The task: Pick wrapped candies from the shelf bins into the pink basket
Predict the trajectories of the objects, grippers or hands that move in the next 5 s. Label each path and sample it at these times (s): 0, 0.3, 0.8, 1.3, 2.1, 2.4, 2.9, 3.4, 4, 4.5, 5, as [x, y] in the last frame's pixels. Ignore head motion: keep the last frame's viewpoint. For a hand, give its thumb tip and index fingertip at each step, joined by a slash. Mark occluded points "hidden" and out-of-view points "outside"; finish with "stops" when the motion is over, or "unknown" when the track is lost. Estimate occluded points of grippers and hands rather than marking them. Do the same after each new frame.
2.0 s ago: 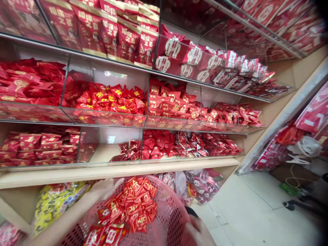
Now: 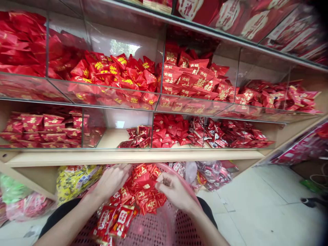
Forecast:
pink plastic basket: [139, 217] outside stops
red candy packet with gold emblem: [145, 182] [143, 187] [141, 191] [141, 187] outside outside outside outside outside outside outside
bunch of red, white and gold candy packets: [114, 222] [114, 222] [114, 222] [114, 222] [114, 222] [114, 222] [114, 222] [114, 227] [114, 234] [106, 219] [107, 218]
left hand: [128, 173]/[133, 167] [137, 173]/[145, 170] [140, 174]/[139, 182] [138, 170]/[135, 178] [134, 179]/[136, 180] unknown
right hand: [156, 184]/[159, 189] [154, 191]/[158, 195] [152, 192]/[156, 196] [152, 188]/[155, 192] outside outside outside outside outside outside outside

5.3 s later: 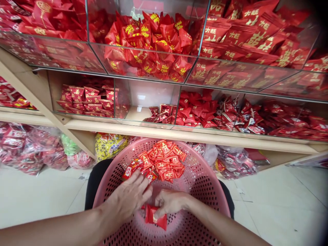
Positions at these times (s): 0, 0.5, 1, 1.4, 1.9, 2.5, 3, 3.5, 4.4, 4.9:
pink plastic basket: [161, 205] [161, 205] [161, 205] [161, 205] [161, 205] [161, 205] [161, 205] [161, 205] [161, 205] [160, 192]
red candy packet with gold emblem: [156, 217] [156, 216] [157, 216] [157, 217] [158, 218] [159, 223] [155, 211] [158, 193] [158, 174] [151, 177]
bunch of red, white and gold candy packets: [132, 172] [139, 178] [139, 178] [132, 172] [132, 169] [134, 165] [131, 176] [133, 164] [132, 167] [135, 171]
left hand: [142, 199]/[151, 187] [128, 169]/[142, 156] [129, 168]/[146, 160] [149, 193]/[157, 186] [150, 192]/[156, 188] [131, 193]/[143, 184] [122, 168]/[131, 165] [149, 201]/[159, 180] [149, 182]/[149, 181] unknown
right hand: [157, 220]/[165, 211] [157, 221]/[162, 215] [157, 221]/[162, 214] [158, 221]/[166, 211] [157, 222]/[167, 213] [161, 227]/[164, 220] [153, 214]/[159, 209] [156, 191]/[154, 190] [165, 174]/[166, 177] [166, 171]/[166, 174]

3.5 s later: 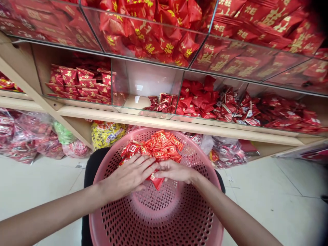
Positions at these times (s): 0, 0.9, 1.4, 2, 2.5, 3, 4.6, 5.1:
pink plastic basket: [156, 195] [156, 195] [156, 181] [157, 163] [162, 166] [158, 178] hidden [156, 183]
red candy packet with gold emblem: [156, 179] [156, 163] [150, 165] [150, 165] [150, 165] [150, 165] [150, 165] hidden
red candy packet with gold emblem: hidden hidden hidden hidden hidden [216, 113] [156, 194] [146, 170]
bunch of red, white and gold candy packets: [132, 152] [129, 155] [134, 159] stops
left hand: [147, 186]/[158, 167] [147, 170]/[146, 170] unknown
right hand: [154, 177]/[153, 176] [163, 162]/[164, 165] [164, 159]/[164, 162] [177, 145]/[174, 149] [186, 95]/[189, 101] [223, 101]/[222, 107] [159, 185]/[152, 183] [152, 174]/[146, 167]

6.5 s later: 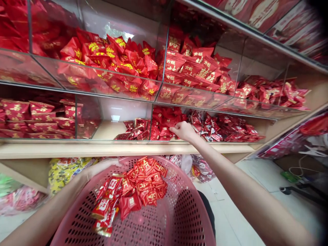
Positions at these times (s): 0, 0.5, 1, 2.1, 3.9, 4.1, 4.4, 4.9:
pink plastic basket: [138, 217] [135, 225] [137, 239] [140, 242] [138, 219] [137, 224] [135, 229] [135, 226]
red candy packet with gold emblem: hidden [169, 135] [173, 132] outside [110, 238] stops
red candy packet with gold emblem: hidden hidden hidden hidden [162, 150] [153, 166] [145, 187] [128, 170]
left hand: [121, 164]/[127, 166] [120, 166]/[127, 166] [120, 167]/[128, 166] [120, 167]/[127, 166] [121, 165]/[128, 166] [122, 166]/[128, 165] [122, 166]/[128, 165] [120, 172]/[121, 175]
right hand: [170, 129]/[175, 133] [169, 132]/[170, 135] [179, 143]/[179, 147] [123, 241]/[116, 236] [168, 147]/[162, 136] [158, 164]/[154, 159] [145, 179]/[144, 178] [123, 176]/[126, 167]

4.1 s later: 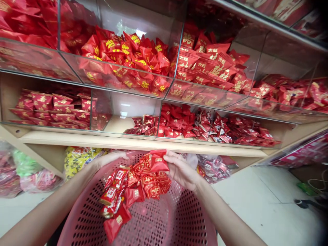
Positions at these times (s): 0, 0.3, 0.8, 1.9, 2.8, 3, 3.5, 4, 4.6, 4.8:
pink plastic basket: [141, 213] [139, 217] [139, 214] [140, 222] [143, 224] [142, 225] [141, 225] [140, 224] [142, 209] [142, 206]
red candy packet with gold emblem: [159, 161] [150, 180] [135, 163] [136, 164] [136, 171] [137, 174] [136, 215] [136, 211] [137, 208] [137, 208]
left hand: [129, 159]/[135, 159] [129, 159]/[135, 158] [127, 164]/[128, 166] [126, 162]/[128, 166] [128, 163]/[128, 165] [128, 162]/[131, 162] [127, 161]/[132, 162] [127, 160]/[130, 163] [126, 154]/[129, 161] [127, 153]/[129, 160]
right hand: [164, 159]/[161, 154] [151, 172]/[150, 171] [130, 167]/[133, 160] [138, 168]/[140, 165] [140, 170]/[144, 174] [143, 174]/[148, 178] [143, 208]/[148, 209] [146, 235]/[140, 229] [168, 141]/[166, 143] [167, 126]/[163, 127]

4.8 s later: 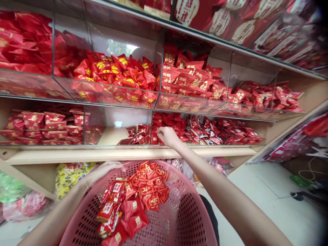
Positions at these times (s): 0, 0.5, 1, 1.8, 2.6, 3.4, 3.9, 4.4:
pink plastic basket: [141, 219] [141, 218] [141, 226] [138, 241] stops
red candy packet with gold emblem: [115, 238] [115, 238] [115, 238] [115, 238] [115, 238] outside [110, 245] outside
red candy packet with gold emblem: hidden [156, 136] [166, 144] [143, 245] outside outside hidden hidden
right hand: [160, 134]/[157, 135] [157, 132]/[152, 131] [177, 140]/[174, 133] [158, 226]/[153, 220] outside outside/[124, 236] outside/[114, 227] outside/[112, 236]

